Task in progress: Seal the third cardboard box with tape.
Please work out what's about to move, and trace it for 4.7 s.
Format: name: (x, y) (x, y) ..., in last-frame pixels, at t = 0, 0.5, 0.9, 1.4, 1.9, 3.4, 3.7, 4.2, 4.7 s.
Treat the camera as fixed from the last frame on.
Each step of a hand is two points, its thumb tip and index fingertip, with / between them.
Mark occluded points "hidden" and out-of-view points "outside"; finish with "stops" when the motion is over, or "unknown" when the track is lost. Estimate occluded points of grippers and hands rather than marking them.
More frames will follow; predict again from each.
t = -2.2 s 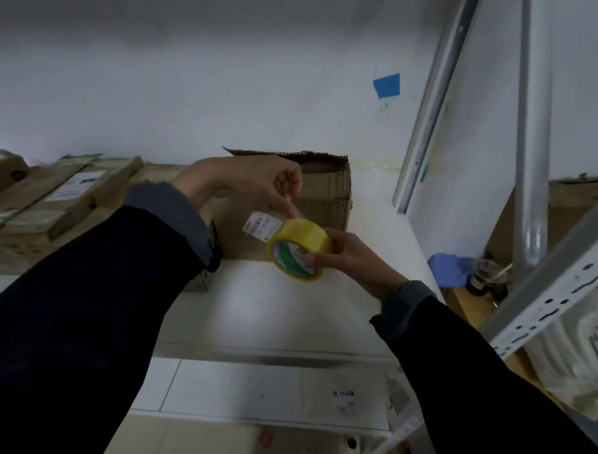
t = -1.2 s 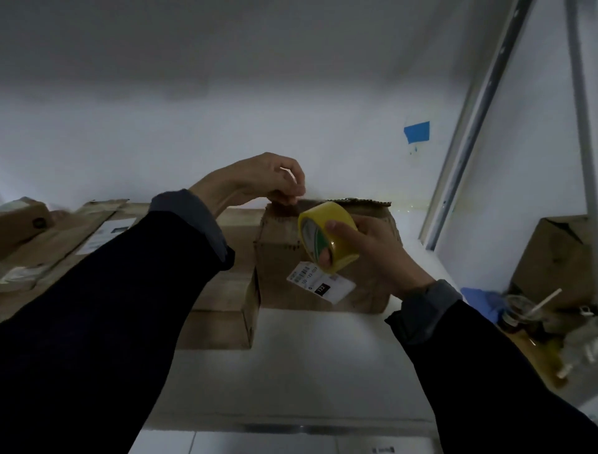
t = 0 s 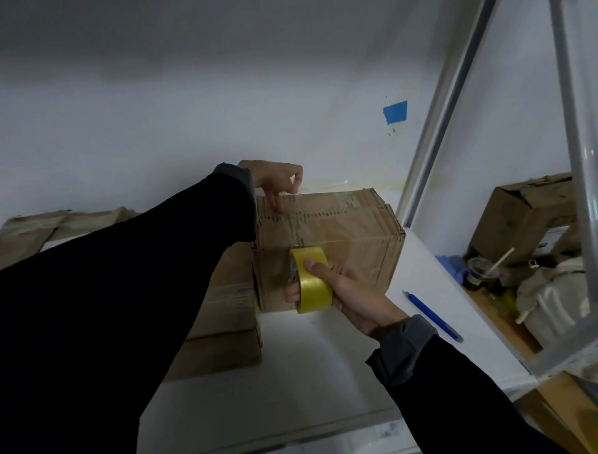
yellow tape roll: (311, 279) (307, 279) (309, 281) (314, 274) (343, 259) (339, 258) (330, 234) (318, 214) (316, 217)
small brown cardboard box with white label: (328, 249) (328, 248) (329, 247) (329, 246) (344, 237) (343, 240) (336, 248) (332, 253) (330, 257)
left hand: (288, 190)/(297, 191) (293, 199)/(296, 192) (303, 228)/(306, 218) (281, 256)/(294, 214) (314, 234)/(315, 209) (302, 187)/(293, 210) (291, 198)/(285, 221) (285, 210)/(281, 208) (315, 262)/(311, 212)
right hand: (305, 259)/(294, 271) (302, 260)/(285, 271) (302, 259)/(287, 271) (302, 301)/(307, 293) (349, 264)/(337, 271) (398, 199)/(402, 210) (372, 202)/(377, 189) (324, 221)/(322, 229) (323, 215)/(318, 217)

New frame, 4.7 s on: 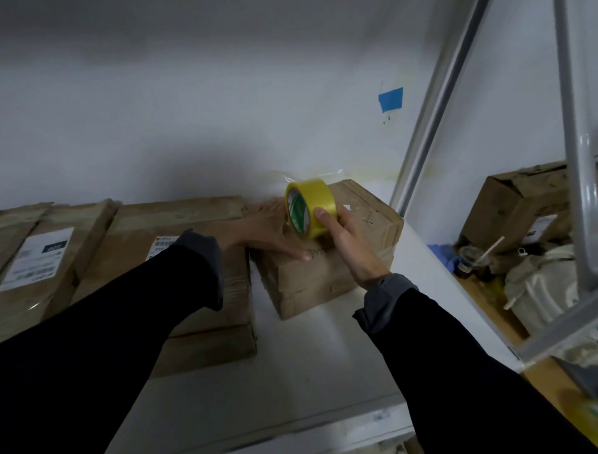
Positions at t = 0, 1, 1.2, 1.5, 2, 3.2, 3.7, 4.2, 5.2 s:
yellow tape roll: (310, 209) (341, 289) (336, 291) (337, 288) (398, 276) (321, 212) (320, 215) (378, 202) (403, 206)
small brown cardboard box with white label: (324, 249) (319, 249) (319, 249) (318, 245) (324, 247) (334, 261) (336, 262) (344, 259) (348, 260)
left hand: (310, 255)/(305, 203) (309, 254)/(297, 207) (304, 216)/(295, 213) (295, 204)/(273, 207) (303, 217)/(289, 232) (283, 284)/(284, 286) (335, 253)/(297, 220) (345, 255)/(293, 209) (401, 250)/(326, 216)
right hand: (318, 207)/(312, 209) (342, 255)/(339, 262) (341, 271)/(331, 279) (320, 310)/(342, 277) (396, 285)/(402, 281) (340, 212)/(343, 199) (337, 225)/(344, 220) (387, 191)/(387, 180) (420, 202)/(411, 183)

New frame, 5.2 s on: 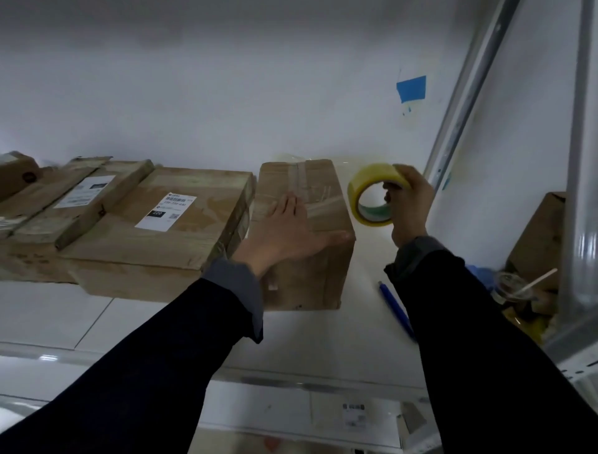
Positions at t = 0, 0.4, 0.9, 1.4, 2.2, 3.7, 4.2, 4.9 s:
yellow tape roll: (377, 195) (372, 218) (346, 179) (402, 221) (426, 221) (394, 224) (415, 249) (404, 148)
small brown cardboard box with white label: (302, 235) (298, 235) (288, 229) (327, 233) (346, 221) (317, 198) (342, 213) (334, 201)
left hand: (347, 232)/(298, 193) (275, 206)/(270, 219) (243, 218)/(257, 232) (281, 234)/(285, 262) (291, 237)/(319, 254) (268, 221)/(300, 226) (272, 215)/(310, 238) (316, 254)/(327, 250)
right hand: (397, 193)/(388, 171) (356, 230)/(355, 228) (342, 194)/(342, 193) (381, 225)/(353, 238) (398, 222)/(371, 228) (368, 217)/(340, 214) (393, 238)/(360, 235) (399, 163)/(369, 180)

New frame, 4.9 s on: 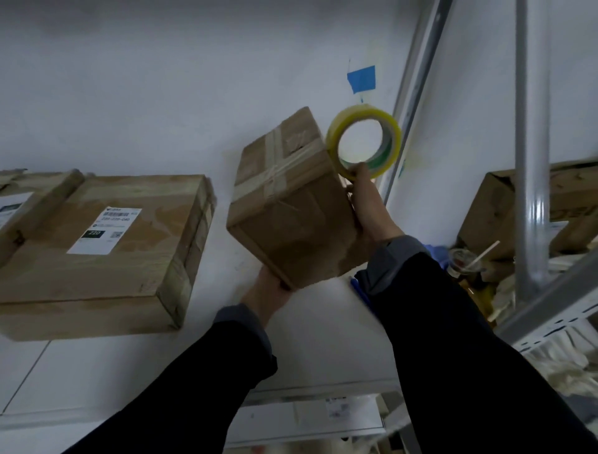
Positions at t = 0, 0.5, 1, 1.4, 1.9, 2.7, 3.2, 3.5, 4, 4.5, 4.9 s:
yellow tape roll: (363, 142) (312, 146) (273, 169) (229, 192) (275, 150) (351, 205) (342, 191) (298, 144) (206, 199) (232, 171) (299, 184)
small brown cardboard box with white label: (297, 201) (297, 223) (286, 236) (275, 237) (273, 235) (278, 236) (267, 233) (282, 232) (258, 253) (264, 249) (270, 247)
right hand: (361, 159)/(332, 177) (321, 156)/(317, 182) (293, 186)/(297, 199) (248, 200)/(262, 206) (301, 148)/(286, 119) (372, 200)/(360, 177) (336, 202)/(339, 191) (309, 153)/(314, 148) (215, 193)/(233, 181) (246, 158)/(235, 141) (318, 170)/(286, 146)

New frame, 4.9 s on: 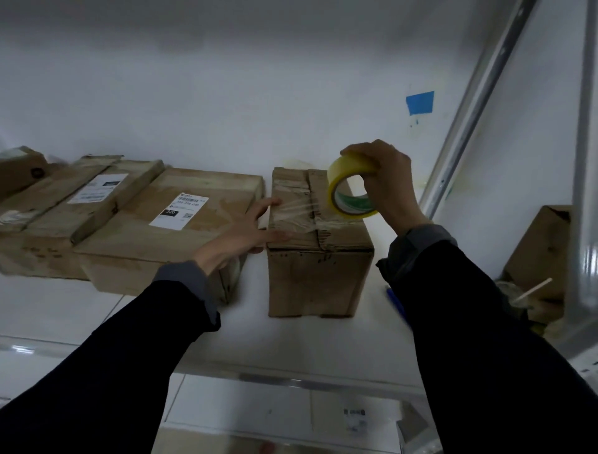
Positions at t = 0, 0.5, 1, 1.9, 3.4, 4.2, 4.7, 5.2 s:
yellow tape roll: (354, 187) (356, 194) (344, 194) (385, 236) (387, 238) (387, 240) (384, 237) (382, 238)
blue pen-style cutter: (397, 304) (397, 304) (397, 304) (397, 304) (374, 212) (375, 218) (416, 259) (393, 288)
left hand: (296, 234)/(286, 201) (314, 238)/(291, 204) (369, 248)/(323, 205) (366, 252)/(347, 214) (377, 212)/(380, 218) (374, 212)/(381, 218) (381, 212)/(386, 217) (381, 210)/(385, 214)
right hand: (373, 177)/(347, 153) (377, 190)/(364, 150) (359, 194)/(362, 191) (395, 253)/(388, 262) (386, 217)/(375, 214) (385, 217)/(377, 212) (418, 264)/(407, 257) (402, 285)/(396, 274)

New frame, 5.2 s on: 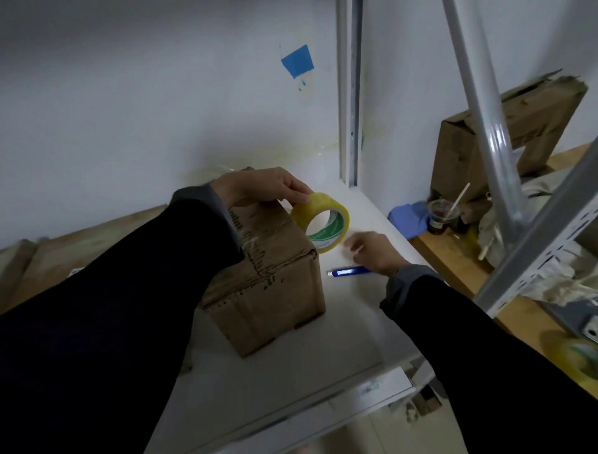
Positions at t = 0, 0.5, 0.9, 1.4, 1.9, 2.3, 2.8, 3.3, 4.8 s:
yellow tape roll: (320, 222) (321, 223) (320, 225) (318, 226) (315, 218) (310, 185) (297, 171) (281, 194) (256, 159)
left hand: (307, 197)/(312, 197) (308, 206)/(299, 208) (305, 216)/(300, 222) (304, 213)/(296, 222) (303, 214)/(297, 222) (294, 208)/(281, 209) (274, 174)/(267, 177) (245, 184)/(246, 188) (203, 148)/(213, 156)
right hand: (357, 256)/(347, 248) (333, 211)/(322, 201) (333, 218)/(321, 209) (331, 220)/(321, 209) (317, 207)/(304, 200) (323, 182)/(315, 169) (313, 179)/(308, 147) (277, 199)/(288, 181) (238, 157)/(254, 136)

